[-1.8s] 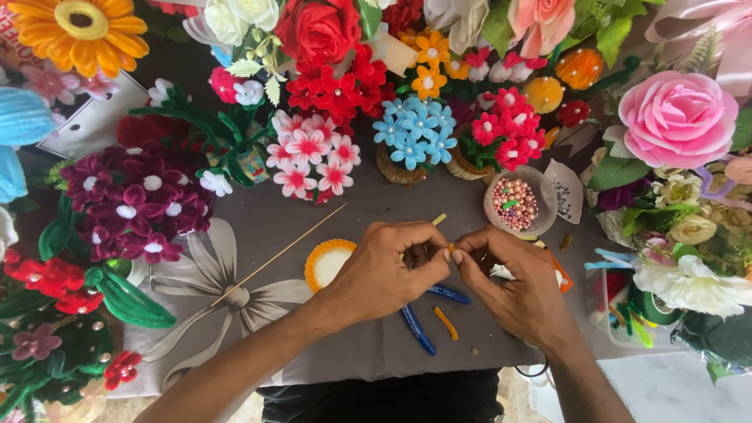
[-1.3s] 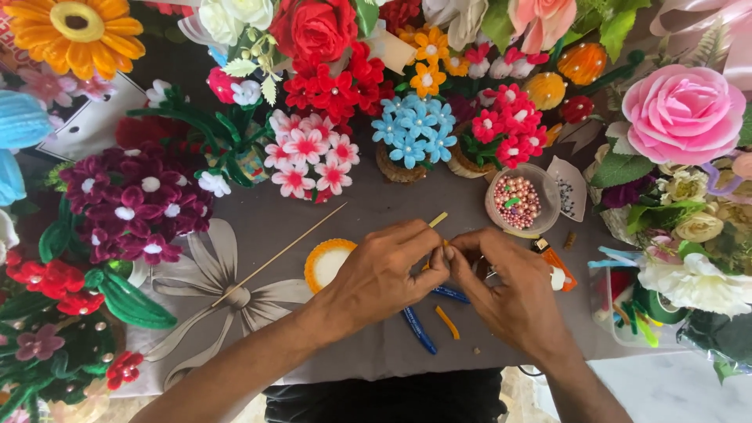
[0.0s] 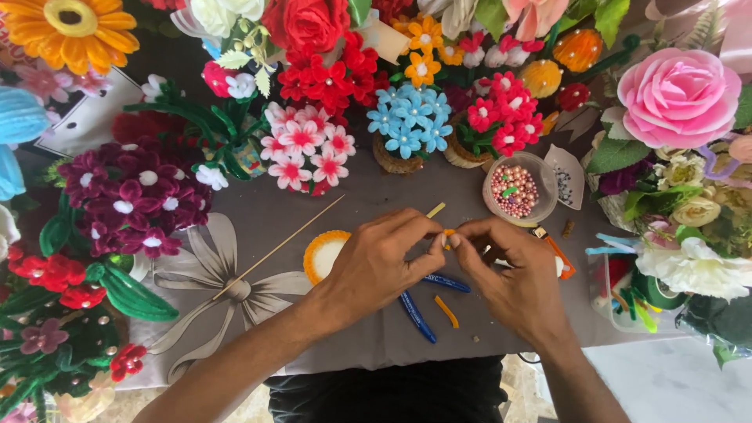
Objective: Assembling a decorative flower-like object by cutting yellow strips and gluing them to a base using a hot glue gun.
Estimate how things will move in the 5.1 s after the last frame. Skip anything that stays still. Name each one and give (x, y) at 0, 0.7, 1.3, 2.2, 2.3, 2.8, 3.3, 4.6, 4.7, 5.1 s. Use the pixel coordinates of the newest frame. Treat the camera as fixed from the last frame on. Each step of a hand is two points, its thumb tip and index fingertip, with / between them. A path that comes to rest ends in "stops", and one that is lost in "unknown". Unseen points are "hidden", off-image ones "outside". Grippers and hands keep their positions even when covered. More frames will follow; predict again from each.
small orange pipe cleaner piece: (448, 241) hidden hidden (445, 263) (445, 263) (444, 258) (419, 239) (435, 245) (436, 245) (441, 243)
blue-handled wire cutters: (421, 301) (421, 301) (421, 301) (421, 301) (421, 301) (421, 301) (421, 301) (460, 288) stops
left hand: (441, 238)/(439, 241) (408, 227)/(411, 224) (413, 229)/(414, 224) (444, 258)/(442, 282) (444, 255)/(441, 283) (441, 258)/(444, 269) (410, 238)/(415, 245) (433, 249)/(434, 252) (433, 249)/(434, 252) (440, 246)/(439, 250)
right hand: (454, 239)/(451, 240) (433, 259)/(429, 258) (430, 267)/(429, 262) (454, 275)/(455, 261) (455, 277)/(457, 259) (450, 272)/(451, 257) (409, 311)/(432, 263) (465, 302)/(446, 287) (467, 305)/(449, 288) (475, 309)/(454, 289)

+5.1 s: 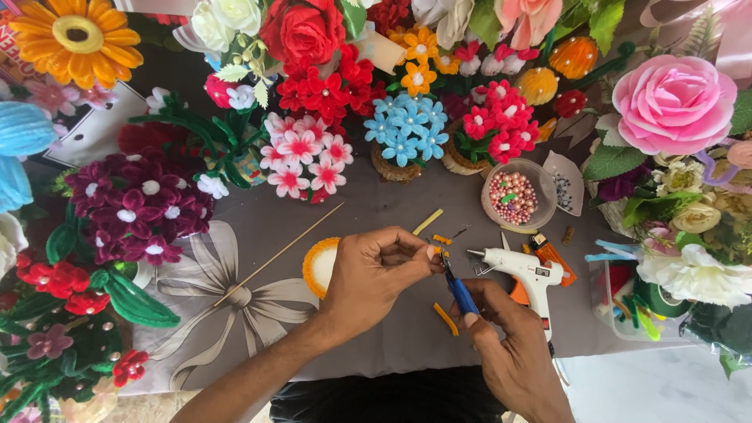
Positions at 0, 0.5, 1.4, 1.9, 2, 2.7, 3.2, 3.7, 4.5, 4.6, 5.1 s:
small orange pipe cleaner piece: (437, 250) (440, 251) (448, 253) (403, 227) (388, 220) (428, 254) (428, 260) (427, 263) (422, 254) stops
blue-handled wire cutters: (459, 293) (460, 291) (468, 286) (438, 310) (427, 318) (418, 311) stops
left hand: (436, 253)/(435, 257) (438, 255)/(439, 258) (444, 252)/(448, 257) (395, 232)/(405, 230) (381, 227)/(390, 223) (421, 258)/(429, 254) (416, 247)/(435, 270) (421, 263)/(433, 269) (415, 263)/(421, 250) (416, 262)/(422, 250) (419, 262)/(428, 255)
right hand: (473, 316)/(453, 296) (469, 307)/(459, 315) (469, 297)/(460, 317) (434, 323)/(444, 298) (420, 326)/(434, 297) (441, 280)/(441, 259) (444, 264)/(438, 256) (436, 272)/(434, 257) (431, 261)/(429, 254) stops

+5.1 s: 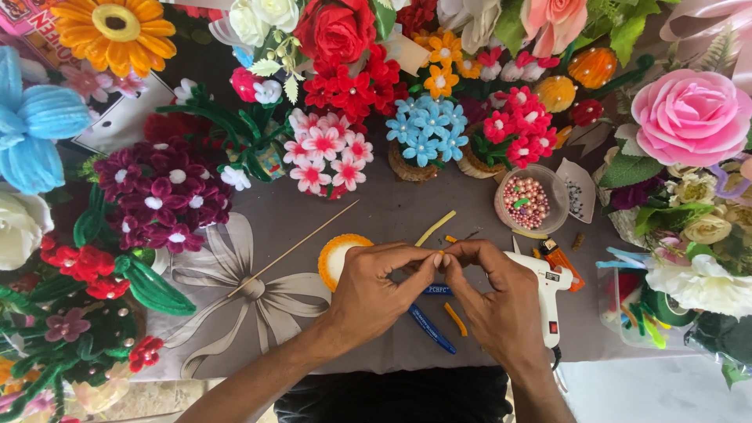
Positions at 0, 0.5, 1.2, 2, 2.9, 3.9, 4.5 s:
small orange pipe cleaner piece: (442, 253) (443, 255) (445, 257) (414, 238) (432, 257) (459, 240) (458, 238)
white hot glue gun: (545, 278) (545, 278) (545, 278) (545, 278) (540, 279) (541, 305) (523, 303)
left hand: (437, 261)/(446, 255) (435, 257)/(446, 249) (439, 265)/(446, 257) (408, 242)/(415, 242) (427, 260)/(432, 259) (452, 248)/(453, 245) (452, 245)/(453, 243)
right hand: (450, 261)/(447, 259) (453, 260)/(450, 257) (449, 264)/(452, 265) (430, 308)/(441, 282) (526, 310)/(550, 300) (525, 316)/(504, 311) (501, 316)/(514, 297)

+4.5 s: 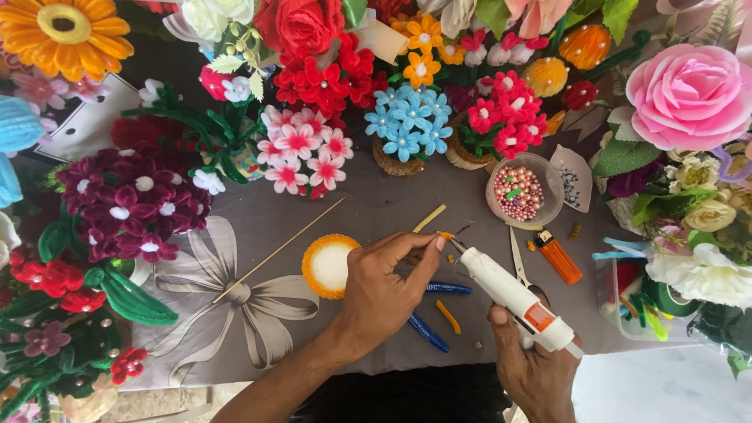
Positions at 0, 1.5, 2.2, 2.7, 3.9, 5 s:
small orange pipe cleaner piece: (445, 236) (447, 236) (445, 236) (414, 240) (333, 262) (295, 267)
white hot glue gun: (517, 301) (516, 299) (516, 295) (544, 279) (526, 273) (529, 333)
yellow pot with orange rim: (331, 266) (331, 266) (331, 266) (331, 266) (331, 266) (381, 270)
left hand: (440, 244)/(441, 241) (440, 244)/(442, 242) (441, 245)/(444, 241) (407, 249)/(412, 244) (321, 267)/(335, 269) (283, 270)/(302, 264)
right hand: (496, 313)/(509, 292) (496, 314)/(521, 293) (496, 307)/(515, 291) (532, 286)/(509, 309) (519, 284)/(560, 328) (367, 303)/(376, 221)

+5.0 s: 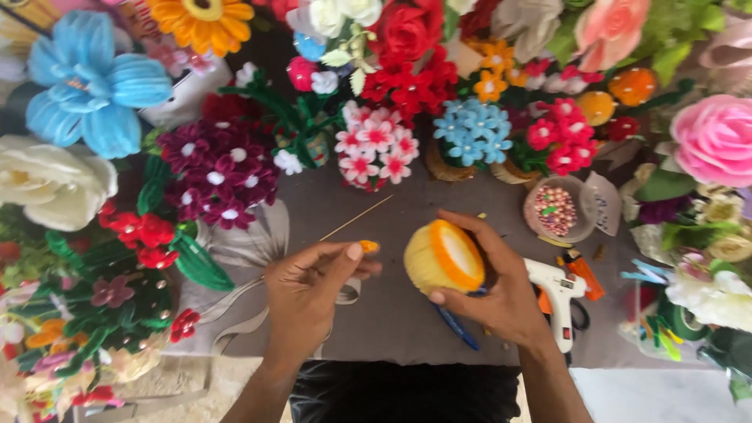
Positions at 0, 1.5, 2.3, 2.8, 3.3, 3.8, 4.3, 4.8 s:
small orange pipe cleaner piece: (368, 247) (487, 250) (480, 227) (478, 222) (479, 219) stops
yellow pot with orange rim: (444, 258) (544, 242) (527, 226) (521, 227) (518, 224) stops
left hand: (360, 247)/(371, 245) (480, 246)/(486, 251) (471, 224)/(473, 236) (476, 221)/(474, 236) (477, 215)/(480, 223) (473, 209)/(481, 221) (472, 204)/(487, 217) (472, 211)/(487, 216)
right hand: (432, 286)/(440, 215) (512, 280)/(561, 190) (497, 262)/(543, 186) (498, 259)/(533, 192) (500, 254)/(529, 192) (499, 252)/(526, 194) stops

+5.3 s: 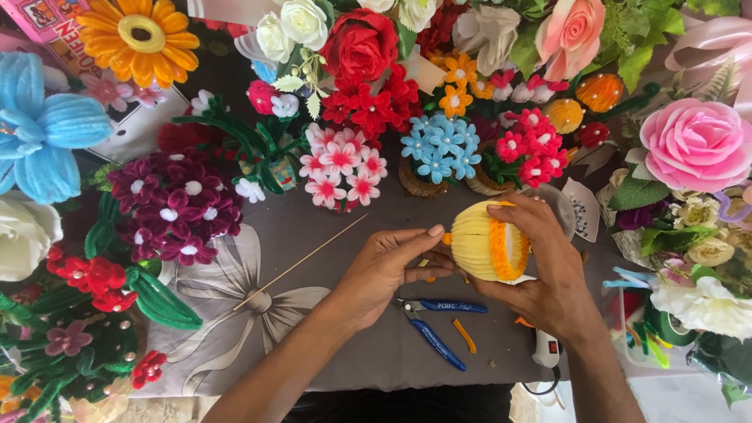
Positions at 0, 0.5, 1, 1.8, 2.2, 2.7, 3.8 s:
left hand: (443, 230)/(462, 242) (444, 235)/(462, 241) (450, 248)/(469, 249) (448, 242)/(466, 252) (444, 247)/(462, 248) stops
right hand: (473, 276)/(496, 212) (474, 276)/(482, 223) (466, 282)/(488, 224) (467, 277)/(487, 222) (465, 275)/(479, 220) stops

